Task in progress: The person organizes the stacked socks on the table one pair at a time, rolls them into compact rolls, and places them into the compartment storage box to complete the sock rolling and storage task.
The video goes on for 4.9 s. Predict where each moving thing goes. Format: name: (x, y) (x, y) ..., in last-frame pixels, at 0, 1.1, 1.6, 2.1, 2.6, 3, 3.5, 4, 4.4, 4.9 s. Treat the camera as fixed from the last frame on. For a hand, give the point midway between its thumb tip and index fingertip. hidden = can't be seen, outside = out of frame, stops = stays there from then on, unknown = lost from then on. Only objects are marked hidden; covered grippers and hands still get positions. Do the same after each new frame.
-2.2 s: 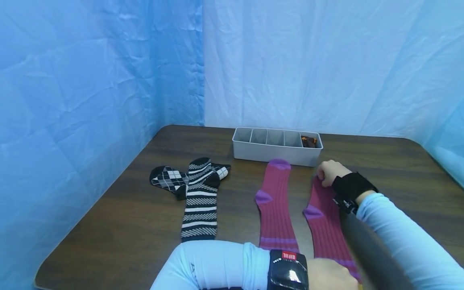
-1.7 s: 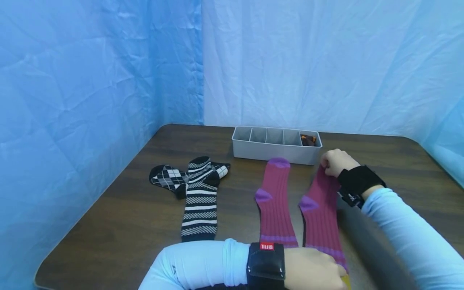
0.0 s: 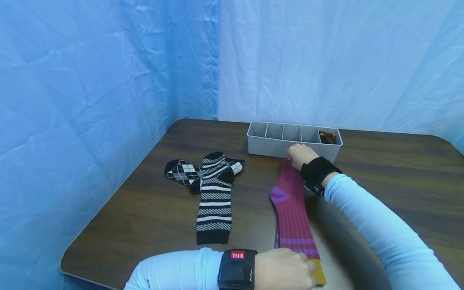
left hand: outside (293, 284) (303, 284) (301, 288) (296, 256) (286, 271) (287, 267) (288, 259) (284, 258) (288, 267)
right hand: (290, 161) (290, 163) (288, 162) (288, 163) (301, 195) (311, 268) (310, 276) (310, 280) (310, 274) (303, 264)

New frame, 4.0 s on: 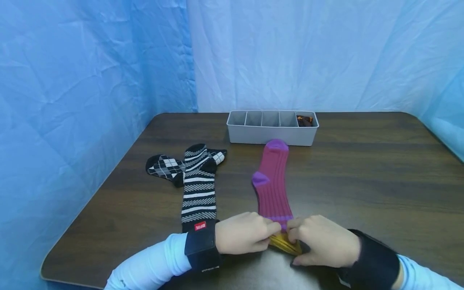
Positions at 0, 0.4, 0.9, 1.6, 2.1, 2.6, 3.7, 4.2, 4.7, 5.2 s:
left hand: (270, 240) (266, 239) (270, 247) (266, 232) (268, 242) (266, 239) (266, 225) (266, 224) (266, 230) (262, 225)
right hand: (291, 257) (291, 251) (284, 243) (283, 240) (285, 240) (285, 248) (282, 232) (282, 225) (278, 232) (281, 226)

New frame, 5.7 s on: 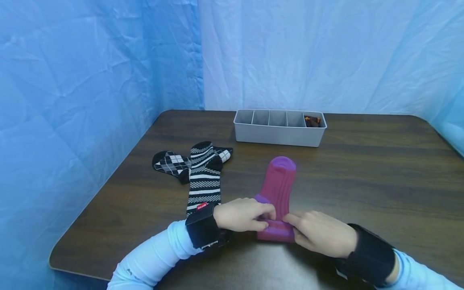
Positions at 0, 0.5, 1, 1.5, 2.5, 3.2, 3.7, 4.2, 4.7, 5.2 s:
left hand: (267, 224) (270, 224) (270, 228) (270, 220) (273, 236) (272, 228) (270, 214) (271, 208) (273, 213) (271, 216)
right hand: (286, 230) (287, 224) (281, 232) (283, 224) (291, 238) (289, 232) (282, 227) (286, 227) stops

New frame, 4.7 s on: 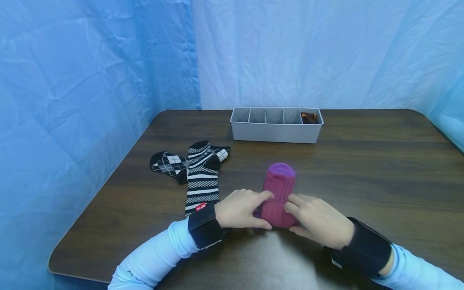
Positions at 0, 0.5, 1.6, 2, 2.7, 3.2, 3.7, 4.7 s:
magenta sock with purple heel and yellow cuff: (278, 202) (278, 205) (280, 211) (279, 211) (276, 208) (276, 216) (278, 218) (275, 222)
left hand: (271, 211) (269, 214) (275, 229) (269, 221) (265, 211) (265, 215) (269, 226) (269, 219)

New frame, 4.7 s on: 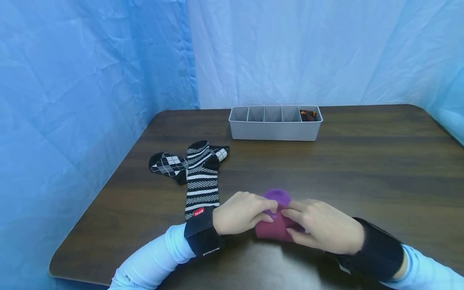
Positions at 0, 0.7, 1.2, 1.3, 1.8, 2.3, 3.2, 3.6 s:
magenta sock with purple heel and yellow cuff: (276, 222) (274, 229) (276, 223) (275, 221) (270, 214) (269, 208) (276, 199) (272, 199)
left hand: (270, 219) (272, 215) (270, 224) (269, 221) (264, 207) (266, 195) (267, 199) (266, 199)
right hand: (282, 223) (278, 231) (276, 224) (276, 223) (275, 217) (274, 208) (272, 200) (271, 201)

